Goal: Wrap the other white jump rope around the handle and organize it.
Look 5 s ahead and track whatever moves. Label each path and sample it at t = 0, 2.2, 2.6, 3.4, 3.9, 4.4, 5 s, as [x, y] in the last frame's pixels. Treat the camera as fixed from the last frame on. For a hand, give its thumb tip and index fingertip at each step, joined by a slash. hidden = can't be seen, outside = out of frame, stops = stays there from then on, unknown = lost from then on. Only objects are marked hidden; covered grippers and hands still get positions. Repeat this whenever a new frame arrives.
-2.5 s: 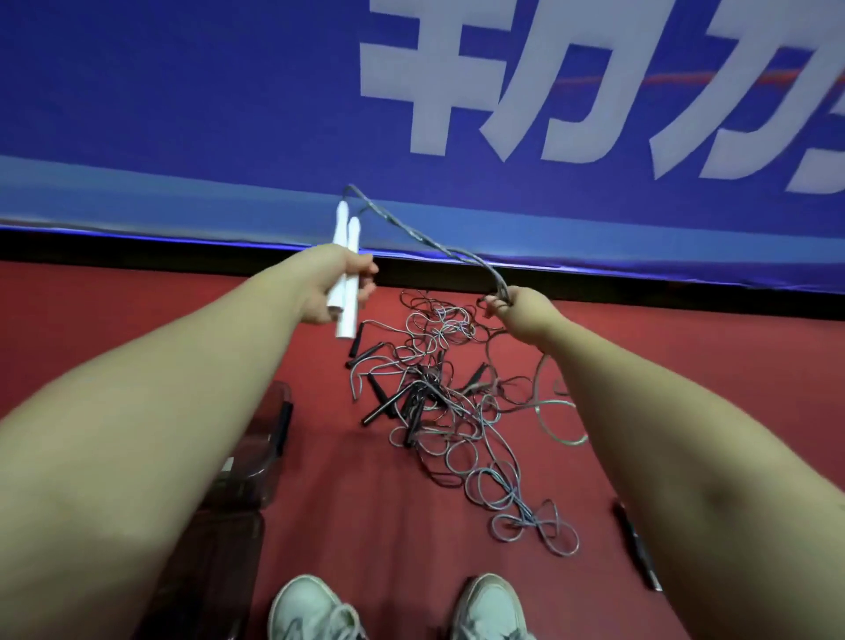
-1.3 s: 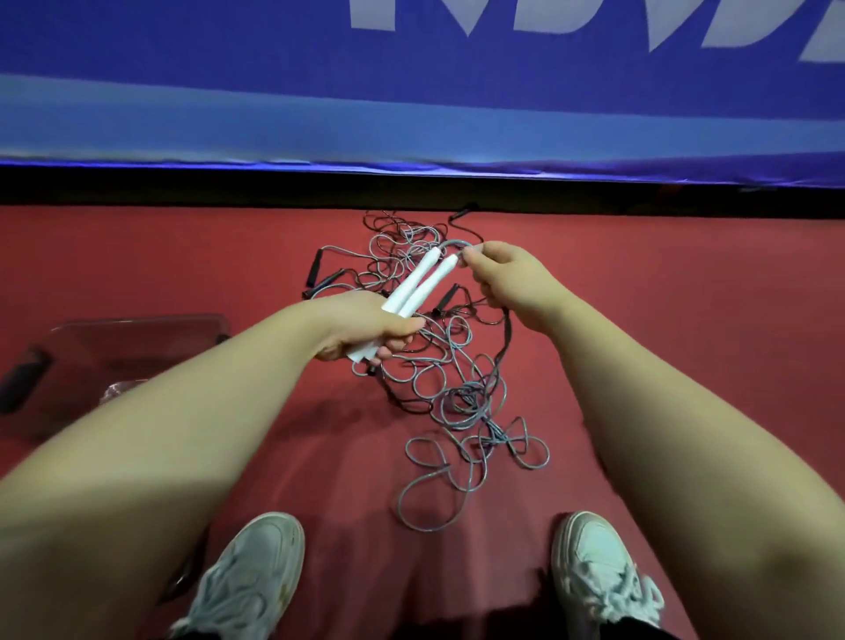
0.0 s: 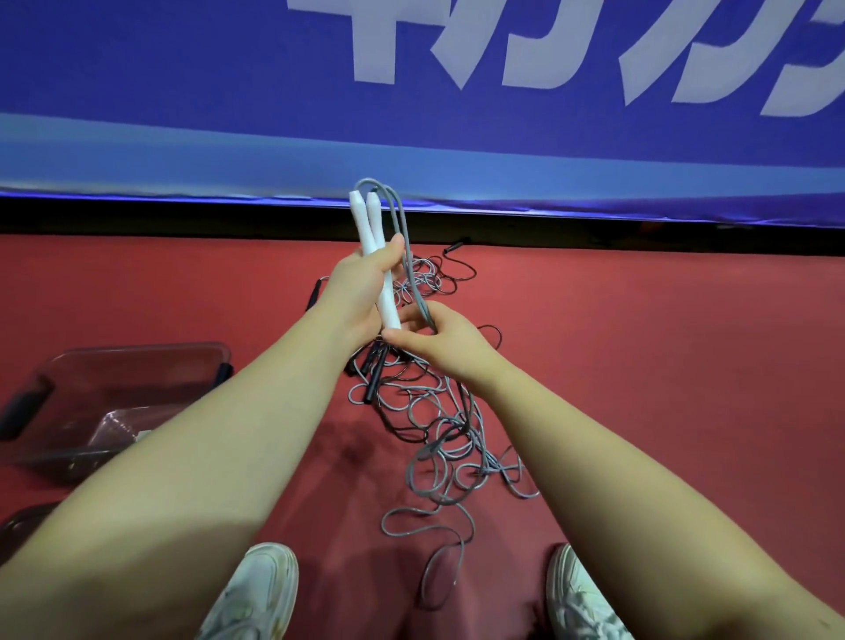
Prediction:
white-handled jump rope with gray cord: [379, 257] [377, 324] [354, 329] [349, 329] [338, 334] [365, 315] [327, 270]
left hand: [403, 240]/[407, 249] [343, 324]/[352, 308] [322, 331]/[328, 314] [342, 332]/[354, 301] [321, 339]/[329, 312] [397, 326]/[372, 329] [362, 256]/[350, 277]
right hand: [380, 332]/[390, 323] [408, 340]/[407, 322] [416, 309]/[428, 338] [416, 330]/[413, 356] [403, 327]/[400, 353] [395, 347]/[398, 365] [473, 240]/[486, 238]

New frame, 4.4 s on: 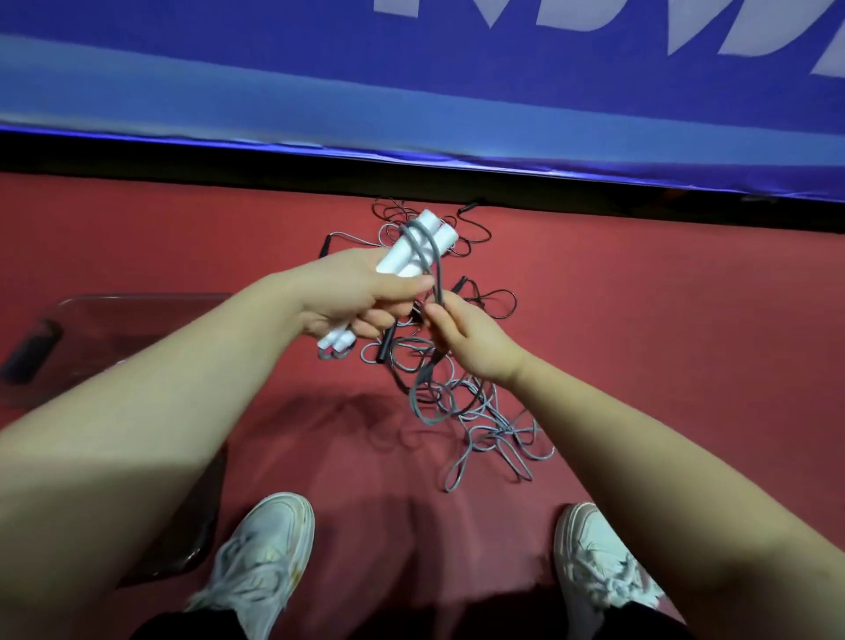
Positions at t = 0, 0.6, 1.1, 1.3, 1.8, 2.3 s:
white-handled jump rope with gray cord: [396, 268] [355, 217] [284, 233] [301, 236] [323, 282] [396, 251]
left hand: [432, 281]/[406, 282] [397, 202]/[384, 224] [315, 200]/[308, 223] [331, 211]/[321, 232] [360, 273]/[340, 282] [437, 258]/[410, 263]
right hand: [423, 304]/[427, 322] [512, 191]/[524, 191] [461, 304]/[467, 312] [476, 296]/[480, 296] [464, 370]/[476, 320] [407, 326]/[399, 327]

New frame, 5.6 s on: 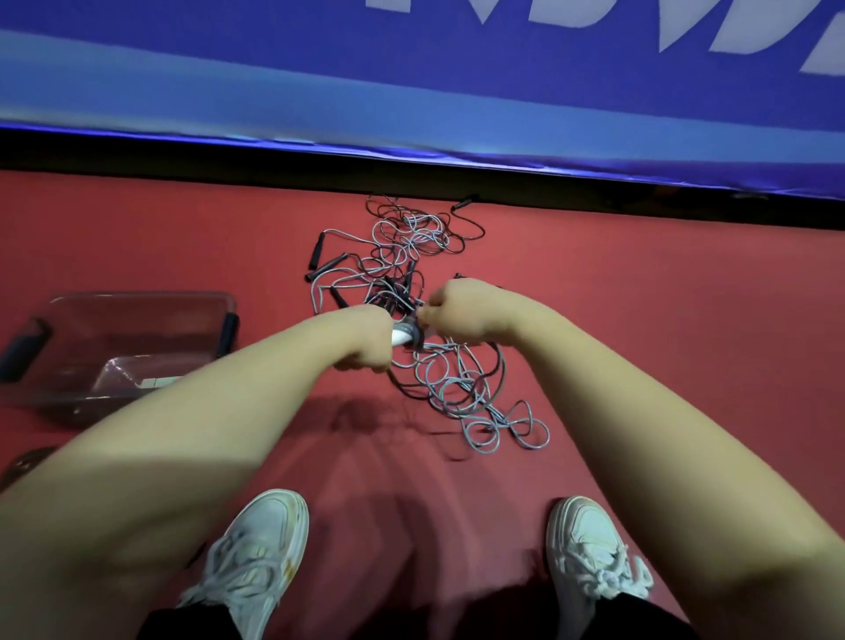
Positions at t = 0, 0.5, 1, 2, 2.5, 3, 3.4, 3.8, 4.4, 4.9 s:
white-handled jump rope with gray cord: [403, 334] [374, 268] [422, 391] [398, 261] [423, 246] [446, 381] [414, 296] [397, 247] [411, 262] [446, 305]
right hand: [419, 304]/[438, 329] [421, 291]/[423, 322] [436, 368]/[445, 372] [427, 280]/[437, 310] [442, 307]/[446, 326] [458, 321]/[469, 323] [434, 294]/[447, 312] [436, 321]/[440, 336] [484, 281]/[477, 291] [456, 330]/[462, 344]

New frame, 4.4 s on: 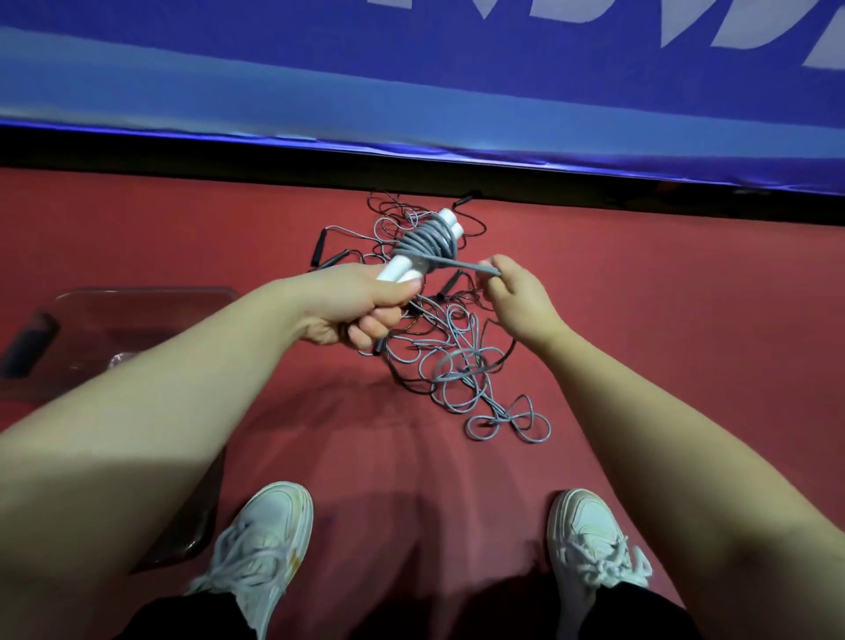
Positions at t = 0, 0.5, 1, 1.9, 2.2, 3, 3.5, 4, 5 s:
white-handled jump rope with gray cord: [415, 257] [449, 299] [426, 369] [382, 242] [372, 248] [420, 359] [396, 274] [379, 247] [422, 364]
left hand: [420, 285]/[403, 295] [455, 338]/[430, 338] [399, 380]/[384, 393] [383, 287]/[365, 276] [378, 282]/[359, 281] [400, 385]/[388, 387] [398, 317]/[386, 307] [387, 282]/[368, 275] [406, 390]/[387, 389]
right hand: [487, 276]/[480, 285] [459, 324]/[465, 338] [435, 328]/[452, 330] [443, 310]/[449, 322] [438, 310]/[449, 323] [437, 284]/[453, 293] [437, 285]/[448, 311] [436, 282]/[455, 307] [407, 325]/[440, 333]

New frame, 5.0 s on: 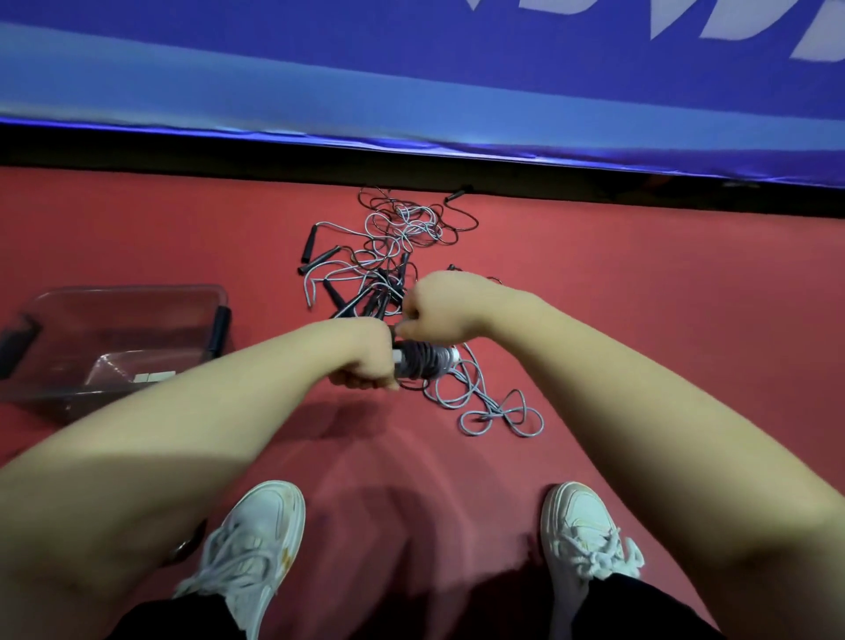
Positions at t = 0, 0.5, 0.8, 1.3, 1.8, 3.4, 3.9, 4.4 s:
white-handled jump rope with gray cord: [412, 359] [390, 273] [378, 249] [433, 376] [401, 298] [430, 383] [423, 315] [400, 240]
left hand: [396, 386]/[377, 385] [390, 309]/[384, 301] unknown
right hand: [396, 320]/[429, 328] [403, 307]/[421, 330] [412, 319]/[422, 339] [427, 341]/[457, 341] [414, 291]/[421, 301] [437, 330]/[442, 356] [420, 337]/[426, 330] [413, 258]/[430, 271]

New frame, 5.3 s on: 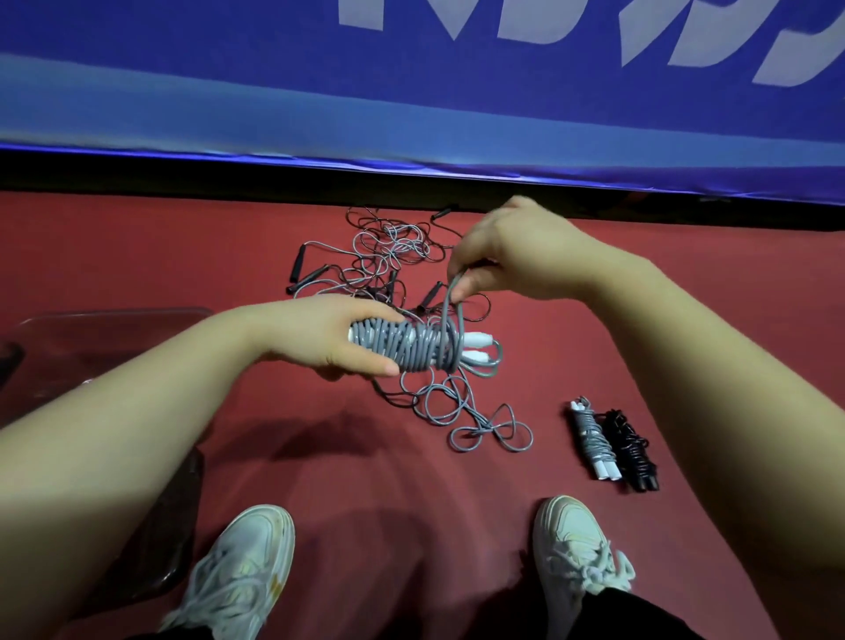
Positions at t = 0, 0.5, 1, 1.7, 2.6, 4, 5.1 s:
white-handled jump rope with gray cord: [409, 346] [395, 274] [381, 287] [392, 329] [415, 308] [399, 282] [386, 289]
left hand: [395, 371]/[407, 333] [408, 293]/[393, 285] [384, 312]/[366, 267] [385, 352]/[396, 339] [426, 328]/[425, 341] [397, 325]/[417, 221] [372, 308]/[408, 240]
right hand: [444, 300]/[449, 283] [443, 283]/[429, 281] [448, 277]/[426, 270] [423, 249]/[452, 274] [454, 259]/[453, 248] [439, 237]/[442, 242] [430, 242]/[418, 252]

